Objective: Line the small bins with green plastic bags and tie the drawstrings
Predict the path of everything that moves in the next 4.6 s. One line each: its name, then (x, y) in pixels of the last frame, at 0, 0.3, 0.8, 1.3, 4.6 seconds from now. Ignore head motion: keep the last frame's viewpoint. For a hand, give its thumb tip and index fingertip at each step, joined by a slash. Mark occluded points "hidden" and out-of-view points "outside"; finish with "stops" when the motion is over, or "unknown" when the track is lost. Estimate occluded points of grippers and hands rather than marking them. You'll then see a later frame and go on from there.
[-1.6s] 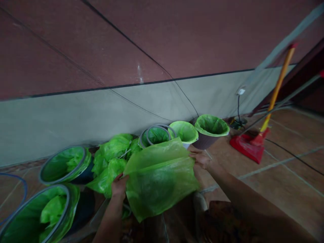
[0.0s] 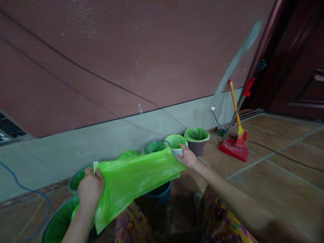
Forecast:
green plastic bag: (133, 181) (134, 180) (151, 179) (159, 176) (160, 174)
left hand: (100, 170)/(95, 171) (113, 164)/(108, 166) (142, 163)/(140, 164) (159, 166)/(158, 167) unknown
right hand: (175, 154)/(177, 146) (161, 184)/(158, 172) (167, 183)/(162, 181) (159, 176)/(159, 174) (169, 172)/(170, 168)

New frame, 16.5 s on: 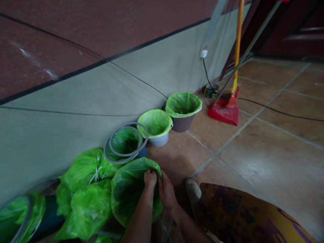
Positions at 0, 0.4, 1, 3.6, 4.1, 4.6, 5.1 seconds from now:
green plastic bag: (134, 191) (135, 191) (140, 196) (142, 201) (140, 200) (143, 201) (142, 197)
dark blue small bin: (136, 196) (137, 195) (140, 199) (143, 203) (141, 202) (143, 203) (143, 199)
left hand: (154, 170)/(157, 171) (151, 174)/(154, 176) (137, 160)/(140, 158) (143, 185)/(143, 185) (127, 168)/(131, 168) (128, 174)/(130, 171) unknown
right hand: (159, 179)/(158, 170) (164, 175)/(165, 168) (147, 159)/(143, 159) (148, 169)/(148, 159) (140, 164)/(138, 166) (147, 167)/(147, 167) (160, 174)/(161, 172)

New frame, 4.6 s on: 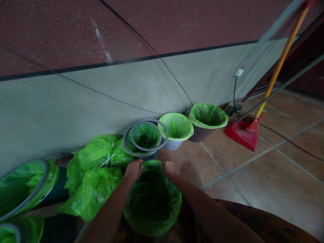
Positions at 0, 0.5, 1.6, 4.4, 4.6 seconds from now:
green plastic bag: (153, 199) (152, 194) (154, 199) (145, 196) (143, 198)
dark blue small bin: (153, 201) (152, 197) (154, 202) (145, 200) (145, 200)
grey plastic bin ring: (149, 136) (149, 136) (149, 136) hidden (156, 146)
right hand: (161, 166)/(161, 166) (174, 176)/(174, 175) unknown

